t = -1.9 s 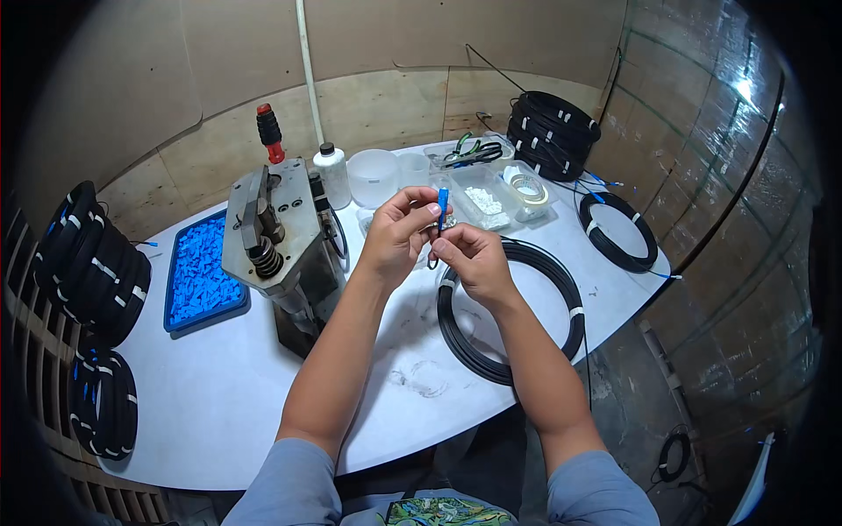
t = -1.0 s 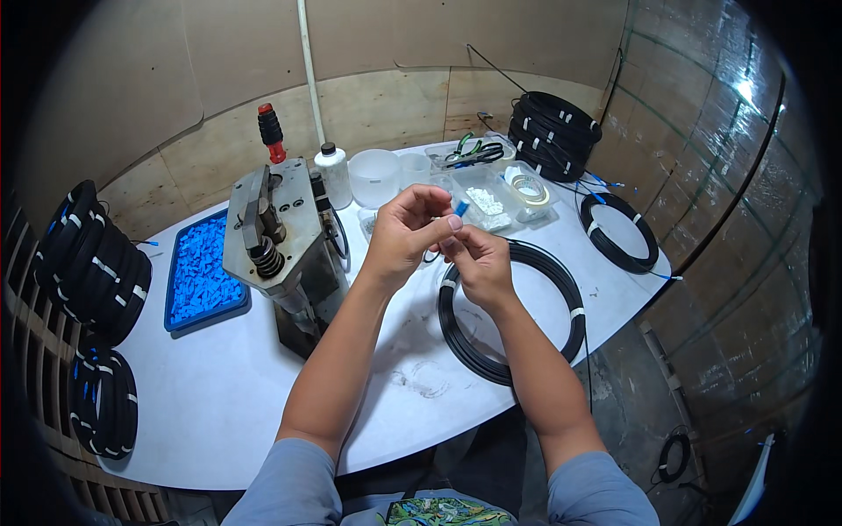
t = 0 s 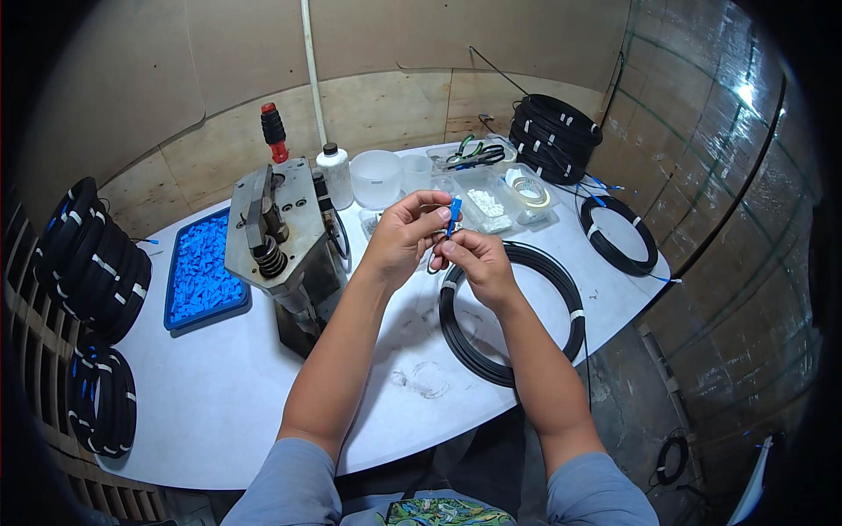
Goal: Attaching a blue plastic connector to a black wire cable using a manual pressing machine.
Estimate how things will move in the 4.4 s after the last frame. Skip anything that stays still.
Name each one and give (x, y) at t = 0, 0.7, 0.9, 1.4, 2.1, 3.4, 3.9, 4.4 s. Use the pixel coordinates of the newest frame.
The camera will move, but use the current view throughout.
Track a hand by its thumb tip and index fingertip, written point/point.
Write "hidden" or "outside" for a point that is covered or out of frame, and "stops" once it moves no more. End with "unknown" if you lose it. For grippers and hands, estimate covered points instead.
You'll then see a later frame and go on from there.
right hand: (443, 246)/(435, 256) (445, 244)/(437, 254) (445, 241)/(434, 249) (445, 241)/(435, 248) (444, 241)/(432, 247) (444, 247)/(452, 250) (444, 242)/(448, 246) (444, 239)/(444, 238)

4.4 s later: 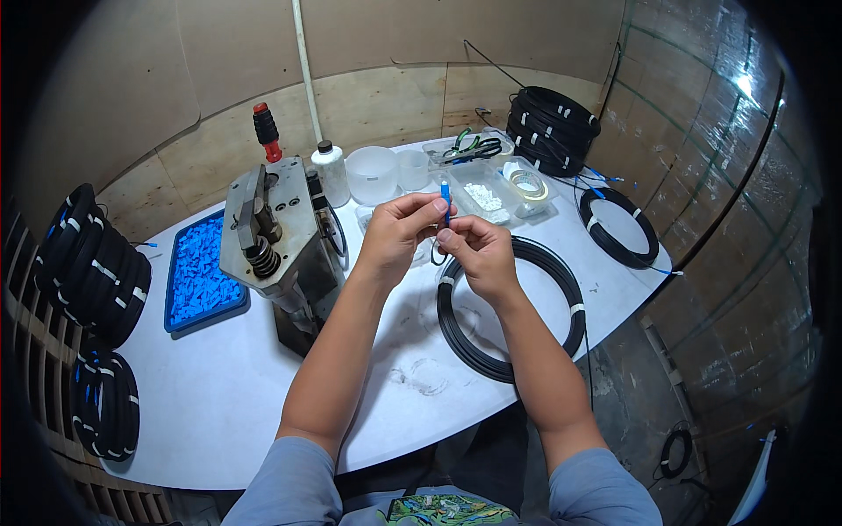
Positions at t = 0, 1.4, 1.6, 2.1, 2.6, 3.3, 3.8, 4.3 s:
blue plastic cable connector: (446, 199) (443, 201) (441, 201) (436, 206) (431, 209) stops
left hand: (439, 202)/(447, 199) (396, 239)/(402, 232) (397, 229)/(401, 221) (413, 202)/(411, 189) (413, 194)/(409, 178) (414, 193)/(410, 176) (419, 198)/(417, 181) (421, 201)/(428, 186)

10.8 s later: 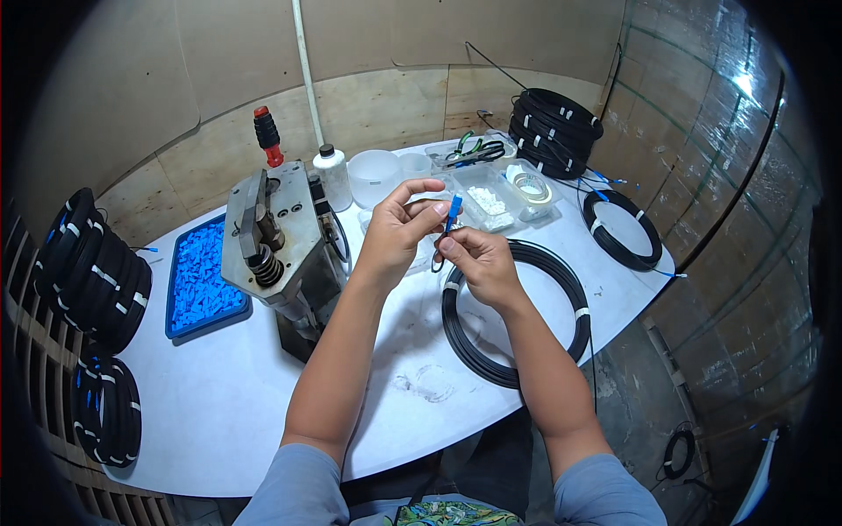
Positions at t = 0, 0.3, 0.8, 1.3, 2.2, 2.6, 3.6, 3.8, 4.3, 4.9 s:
left hand: (442, 205)/(442, 188) (439, 205)/(439, 188) (436, 207)/(437, 192) (436, 208)/(438, 197) (445, 208)/(446, 196) (443, 209)/(444, 196) (443, 207)/(453, 199) stops
right hand: (442, 241)/(436, 249) (440, 246)/(436, 255) (441, 245)/(436, 252) (442, 244)/(438, 253) (442, 245)/(447, 253) (441, 248)/(448, 255) (443, 245)/(457, 251) (444, 244)/(456, 250) (444, 242)/(450, 246) (445, 246)/(444, 250)

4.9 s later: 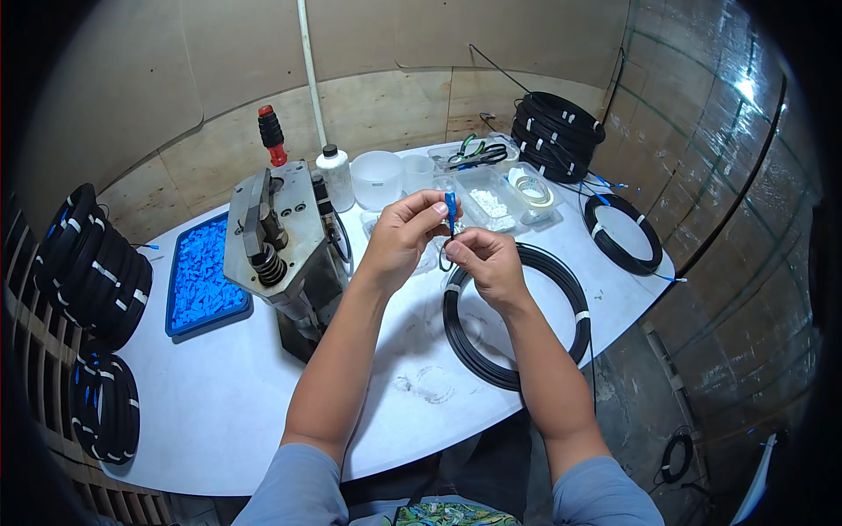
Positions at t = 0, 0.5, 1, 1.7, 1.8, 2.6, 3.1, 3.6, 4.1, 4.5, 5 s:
black cable coil with white tape bands: (516, 316) (516, 316) (516, 316) (516, 316) (516, 316) (516, 316) (522, 320) (520, 317) (518, 321) (550, 323) (561, 304)
blue plastic cable connector: (450, 208) (455, 207) (457, 206) (457, 203) (457, 201) (519, 234) (555, 323) (565, 336) (555, 353) (569, 355) (589, 358)
left hand: (440, 205)/(455, 204) (444, 205)/(459, 206) (446, 207)/(454, 200) (447, 208)/(450, 196) (449, 205)/(449, 194) (469, 203)/(470, 204) (486, 282)/(487, 272) (465, 355)/(466, 312) (472, 370)/(468, 336) (541, 364)/(547, 295) (523, 279)/(502, 256)
right hand: (448, 248)/(447, 252) (448, 247)/(447, 250) (450, 244)/(447, 251) (451, 244)/(446, 252) (452, 242)/(446, 249) (494, 267)/(489, 271) (530, 342)/(528, 335) (543, 340)/(555, 334) (497, 372)/(515, 344) (556, 347)/(576, 337) (622, 318)/(623, 311)

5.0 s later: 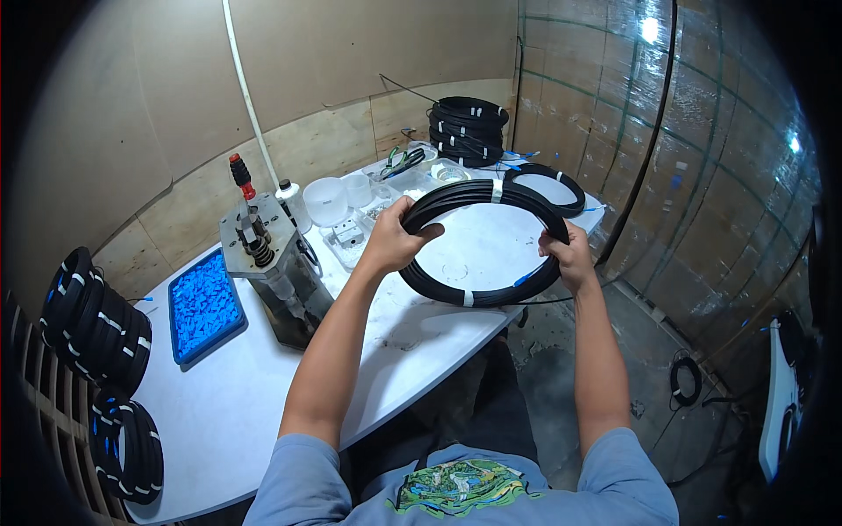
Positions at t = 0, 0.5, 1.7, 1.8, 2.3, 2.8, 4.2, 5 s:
black cable coil with white tape bands: (482, 243) (483, 241) (486, 239) (486, 238) (472, 234) (475, 233) (458, 232) (477, 235)
blue plastic cable connector: (522, 280) hidden hidden hidden hidden (562, 208) (500, 266) (515, 165)
left hand: (445, 233)/(426, 222) (446, 221)/(417, 206) (444, 216)/(431, 213) (443, 215)/(431, 213) (431, 212)/(422, 212) (432, 214)/(421, 211) (399, 203)/(396, 188) (424, 208)/(420, 188)
right hand: (541, 242)/(540, 237) (528, 226)/(535, 214) (566, 190)/(570, 187) (568, 186)/(572, 184) (520, 219)/(528, 222) (532, 196)/(555, 187) (509, 210)/(512, 211) (521, 187)/(529, 161)

